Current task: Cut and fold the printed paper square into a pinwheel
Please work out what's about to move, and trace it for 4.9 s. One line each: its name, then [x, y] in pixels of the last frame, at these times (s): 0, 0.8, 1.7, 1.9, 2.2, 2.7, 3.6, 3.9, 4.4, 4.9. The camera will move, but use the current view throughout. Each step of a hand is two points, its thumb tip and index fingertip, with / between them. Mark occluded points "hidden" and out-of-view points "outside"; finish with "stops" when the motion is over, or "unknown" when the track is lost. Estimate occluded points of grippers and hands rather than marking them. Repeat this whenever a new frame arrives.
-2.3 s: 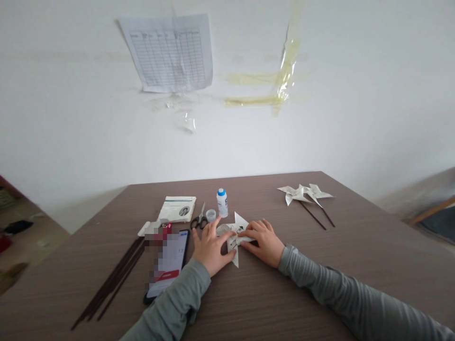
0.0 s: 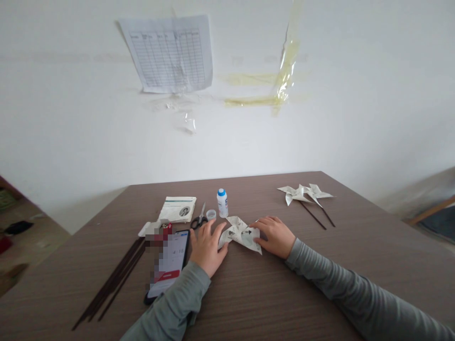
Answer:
glue bottle with blue top: [223, 203] [223, 203] [223, 203] [223, 203] [223, 203] [223, 203] [223, 203] [221, 203] [221, 203] [247, 197]
left hand: [219, 242]/[224, 224] [231, 246]/[231, 229] [231, 250]/[237, 237] [231, 251]/[235, 232] [231, 251]/[234, 236] [232, 251]/[231, 233] [228, 249]/[224, 230] [226, 247]/[221, 230] stops
right hand: [256, 237]/[247, 229] [251, 235]/[244, 233] [248, 237]/[241, 236] [248, 238]/[240, 235] [249, 238]/[239, 231] [251, 240]/[243, 240] [241, 212]/[232, 209] [232, 209]/[216, 207] [234, 209]/[214, 205] [254, 203]/[241, 199]

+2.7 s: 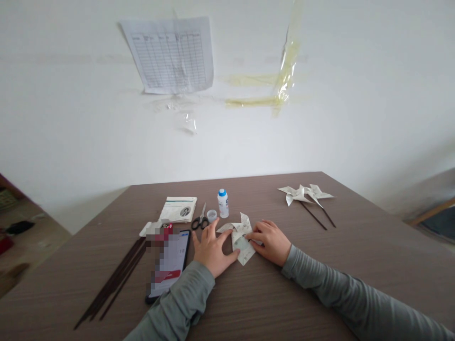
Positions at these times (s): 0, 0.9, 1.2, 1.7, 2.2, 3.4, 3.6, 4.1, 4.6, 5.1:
glue bottle with blue top: [223, 203] [223, 203] [222, 203] [222, 203] [248, 197] [264, 207] [263, 208] [252, 214] [247, 218] [247, 219]
left hand: [233, 251]/[232, 233] [229, 249]/[225, 230] [228, 247]/[222, 230] [226, 247]/[221, 231] [227, 246]/[222, 230] [229, 247]/[229, 232] [231, 249]/[231, 233] [235, 250]/[234, 233] stops
right hand: [252, 240]/[244, 240] [242, 212]/[233, 209] [233, 209]/[217, 207] [235, 209]/[216, 205] [255, 203]/[242, 199] [269, 207]/[254, 203] [266, 207]/[255, 196] [242, 219]/[248, 222] [238, 225]/[249, 229] [238, 226]/[248, 229]

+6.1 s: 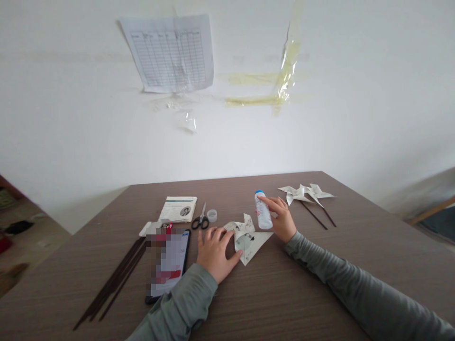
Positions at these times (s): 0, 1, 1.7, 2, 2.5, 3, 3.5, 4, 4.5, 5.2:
glue bottle with blue top: [262, 209] [260, 206] [260, 207] [258, 205] [238, 199] [227, 201] stops
right hand: [262, 211]/[255, 198] [262, 211]/[250, 206] [256, 213]/[259, 204] [252, 210]/[257, 203] [231, 206]/[237, 198] [220, 210]/[224, 200] [224, 209]/[223, 199] [248, 217]/[242, 213] [244, 257]/[241, 250] [244, 251]/[237, 249]

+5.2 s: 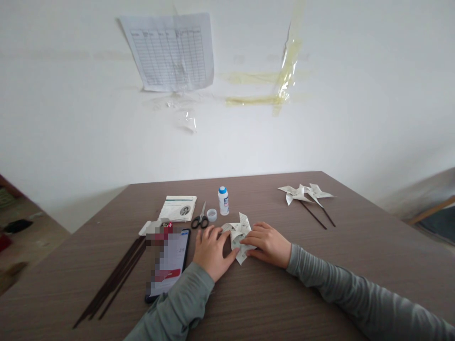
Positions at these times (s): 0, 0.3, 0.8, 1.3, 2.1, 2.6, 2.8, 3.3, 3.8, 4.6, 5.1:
left hand: [232, 248]/[230, 233] [232, 248]/[230, 233] [234, 249]/[233, 235] [235, 249]/[237, 235] [235, 246]/[239, 233] [234, 247]/[242, 235] [234, 246]/[242, 235] [235, 247]/[242, 235] [235, 247]/[238, 232] [234, 248]/[241, 236] [234, 247]/[241, 236]
right hand: [243, 251]/[237, 248] [252, 245]/[238, 250] [246, 238]/[243, 243] [247, 234]/[243, 237] [247, 236]/[243, 238] stops

